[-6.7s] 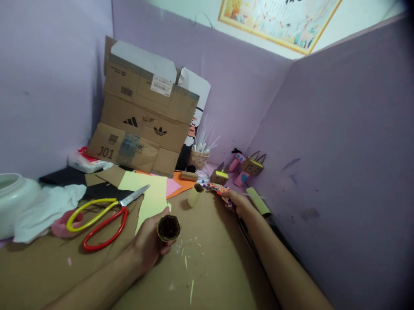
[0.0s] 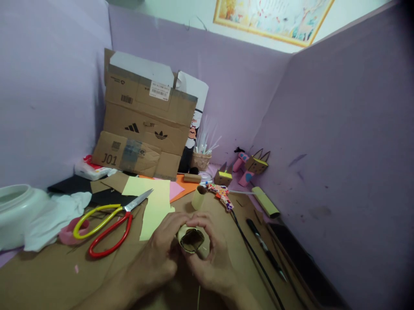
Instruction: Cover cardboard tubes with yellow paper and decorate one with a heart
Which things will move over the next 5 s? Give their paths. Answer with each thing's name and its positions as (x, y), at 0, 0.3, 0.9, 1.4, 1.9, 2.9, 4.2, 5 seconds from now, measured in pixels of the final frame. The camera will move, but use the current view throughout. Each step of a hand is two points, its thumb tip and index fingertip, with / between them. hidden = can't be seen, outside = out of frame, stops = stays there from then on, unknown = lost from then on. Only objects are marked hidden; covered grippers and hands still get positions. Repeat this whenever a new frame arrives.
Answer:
yellow paper-covered cardboard tube: (193, 240) (192, 241) (193, 238) (195, 233) (193, 235) (189, 231) (175, 209) (190, 223)
yellow paper-covered cardboard tube: (199, 197) (199, 197) (199, 197) (199, 197) (199, 197) (199, 197) (199, 196) (206, 226)
left hand: (179, 249)/(199, 227) (175, 253)/(200, 229) (188, 243)/(199, 237) (182, 238)/(193, 226) (180, 234)/(186, 234) (184, 245)/(189, 210) (180, 218)/(178, 204) (191, 238)/(192, 224)
right hand: (190, 246)/(188, 227) (189, 247)/(189, 236) (185, 243)/(183, 232) (188, 236)/(191, 226) (185, 240)/(189, 237) (188, 242)/(182, 213) (197, 204)/(201, 185) (199, 240)/(199, 227)

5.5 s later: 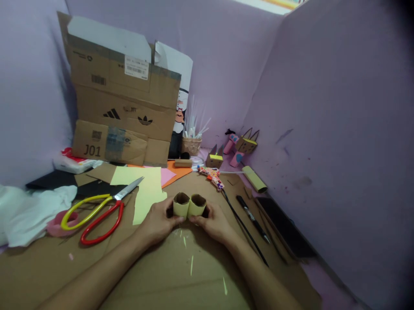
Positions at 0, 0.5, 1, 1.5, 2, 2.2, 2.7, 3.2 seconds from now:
yellow paper-covered cardboard tube: (181, 206) (181, 205) (183, 207) (181, 204) (178, 201) (181, 205) (176, 200) (192, 206)
yellow paper-covered cardboard tube: (197, 207) (198, 206) (197, 205) (196, 205) (197, 203) (195, 204) (193, 185) (188, 185)
left hand: (182, 218)/(184, 205) (183, 218)/(185, 209) (187, 217)/(186, 206) (185, 206)/(182, 214) (180, 204)/(184, 201) (184, 208)/(184, 201) (182, 204)/(176, 196) (194, 221)/(191, 208)
right hand: (189, 219)/(190, 209) (190, 215)/(190, 209) (191, 211)/(191, 195) (198, 199)/(189, 200) (199, 202)/(191, 198) (196, 204)/(188, 197) (196, 189)/(200, 176) (193, 199)/(190, 197)

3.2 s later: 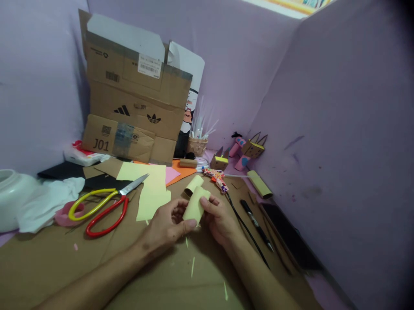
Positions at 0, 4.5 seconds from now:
yellow paper-covered cardboard tube: (196, 207) (193, 219)
left hand: (198, 222)/(195, 208) (195, 226)/(190, 226)
right hand: (198, 199)/(194, 197) (292, 202)/(297, 199)

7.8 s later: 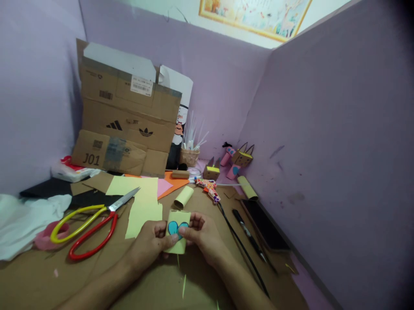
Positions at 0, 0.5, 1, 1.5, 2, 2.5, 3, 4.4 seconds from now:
yellow paper-covered cardboard tube: (177, 232) (177, 232) (177, 231) (180, 229) (177, 225) (175, 221) (179, 226) (176, 228)
blue paper heart: (178, 230) (178, 229) (178, 228) (180, 228) (178, 223) (176, 219) (178, 224) (176, 225)
left hand: (185, 234)/(181, 241) (185, 234)/(178, 240) (184, 233)/(180, 237) (181, 238)/(176, 241) (174, 241)/(178, 244) (182, 223)/(173, 230) (185, 229)/(182, 234) (183, 230)/(183, 232)
right hand: (176, 232)/(180, 222) (176, 231)/(180, 221) (176, 230)/(180, 220) (182, 226)/(177, 221) (172, 226)/(166, 233) (211, 204)/(208, 214) (179, 225)/(179, 219) (177, 227)/(179, 223)

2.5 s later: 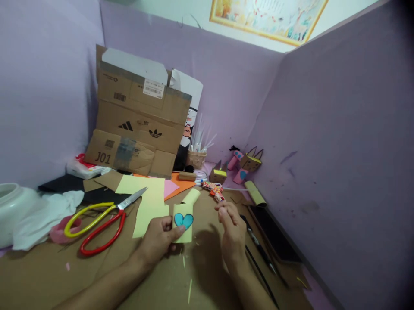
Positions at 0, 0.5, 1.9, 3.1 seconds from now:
left hand: (190, 225)/(180, 232) (194, 232)/(189, 237) stops
right hand: (220, 208)/(217, 218) (187, 227)/(186, 222) (186, 229)/(187, 225) (184, 229)/(185, 223)

